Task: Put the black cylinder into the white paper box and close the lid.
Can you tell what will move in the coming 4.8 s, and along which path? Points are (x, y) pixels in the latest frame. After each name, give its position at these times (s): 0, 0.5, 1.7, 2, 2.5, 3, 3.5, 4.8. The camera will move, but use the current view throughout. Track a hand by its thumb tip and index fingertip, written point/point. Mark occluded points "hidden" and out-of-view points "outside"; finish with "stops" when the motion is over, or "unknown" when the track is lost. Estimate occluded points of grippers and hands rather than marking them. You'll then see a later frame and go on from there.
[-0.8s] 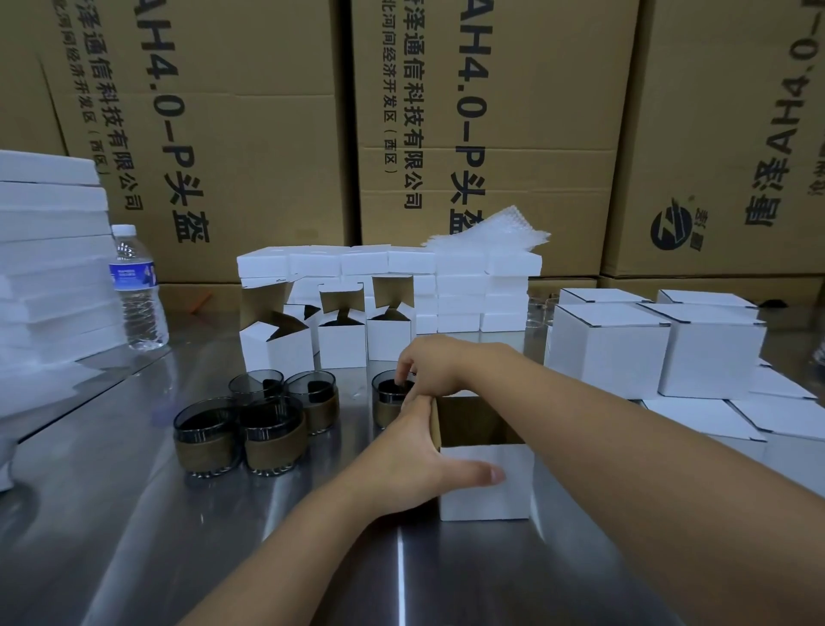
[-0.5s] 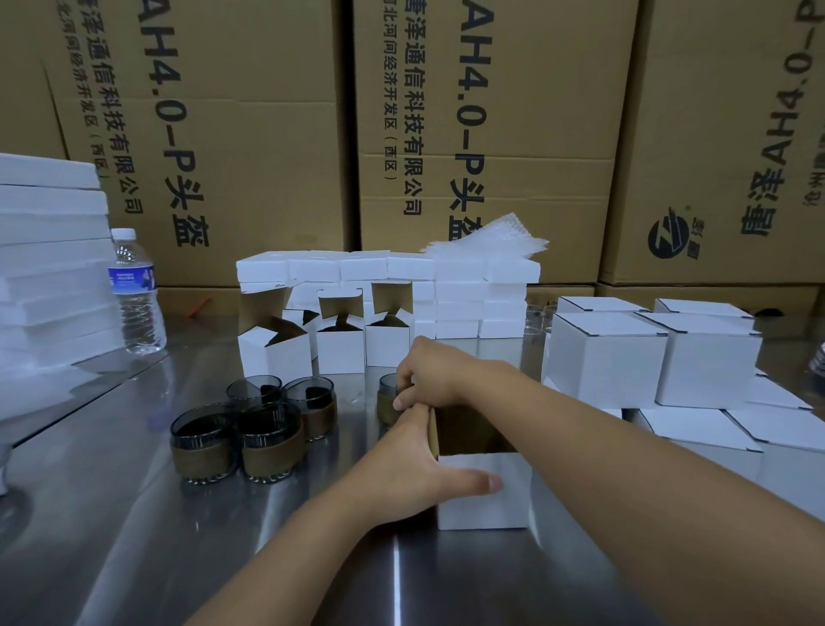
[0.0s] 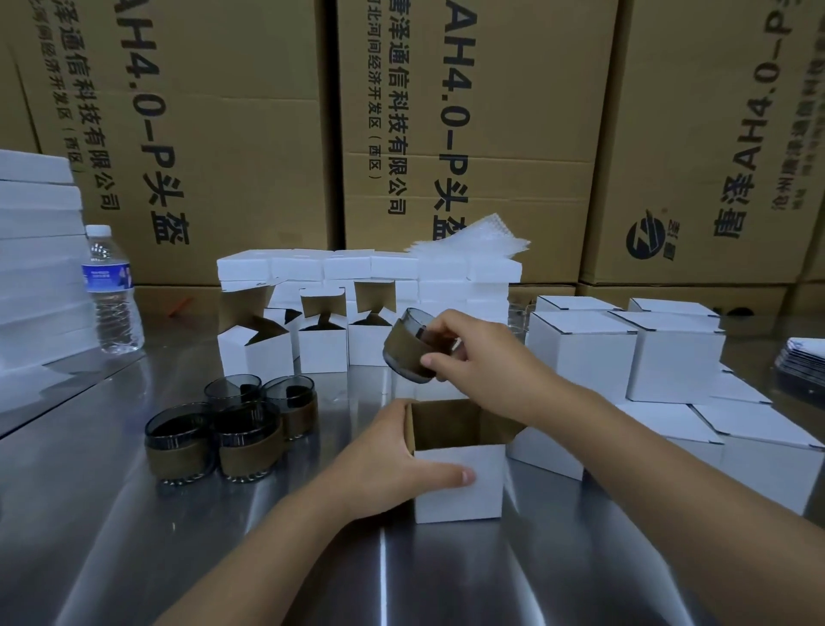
dark glass cup with brown sleeve: (415, 346) (455, 412) (458, 433) (458, 433) (458, 433) hidden hidden hidden
left hand: (477, 475)/(440, 413) (477, 472)/(442, 410) (372, 379)/(398, 391) (392, 432)/(418, 425) (426, 421)/(436, 420) (430, 420)/(446, 416) (429, 413)/(440, 403) (449, 438)/(457, 403)
right hand: (418, 352)/(418, 341) (459, 432)/(445, 405) (518, 385)/(503, 370) (538, 421)/(526, 394) (500, 412)/(482, 413) (479, 415)/(454, 408) (480, 417)/(473, 404) (473, 438)/(460, 412)

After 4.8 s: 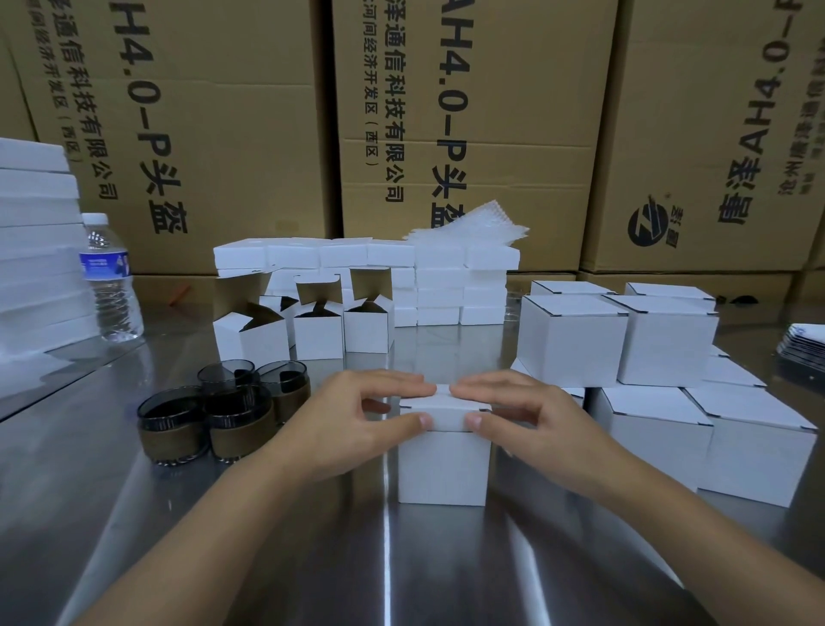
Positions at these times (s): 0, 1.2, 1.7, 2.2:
small white paper box: (443, 449) (440, 451) (434, 418) (603, 255)
left hand: (435, 419)/(443, 385) (431, 418)/(445, 408) (388, 364)/(398, 351) (396, 416)/(407, 410)
right hand: (459, 419)/(445, 393) (413, 426)/(447, 408) (401, 434)/(437, 387) (585, 234)/(617, 213)

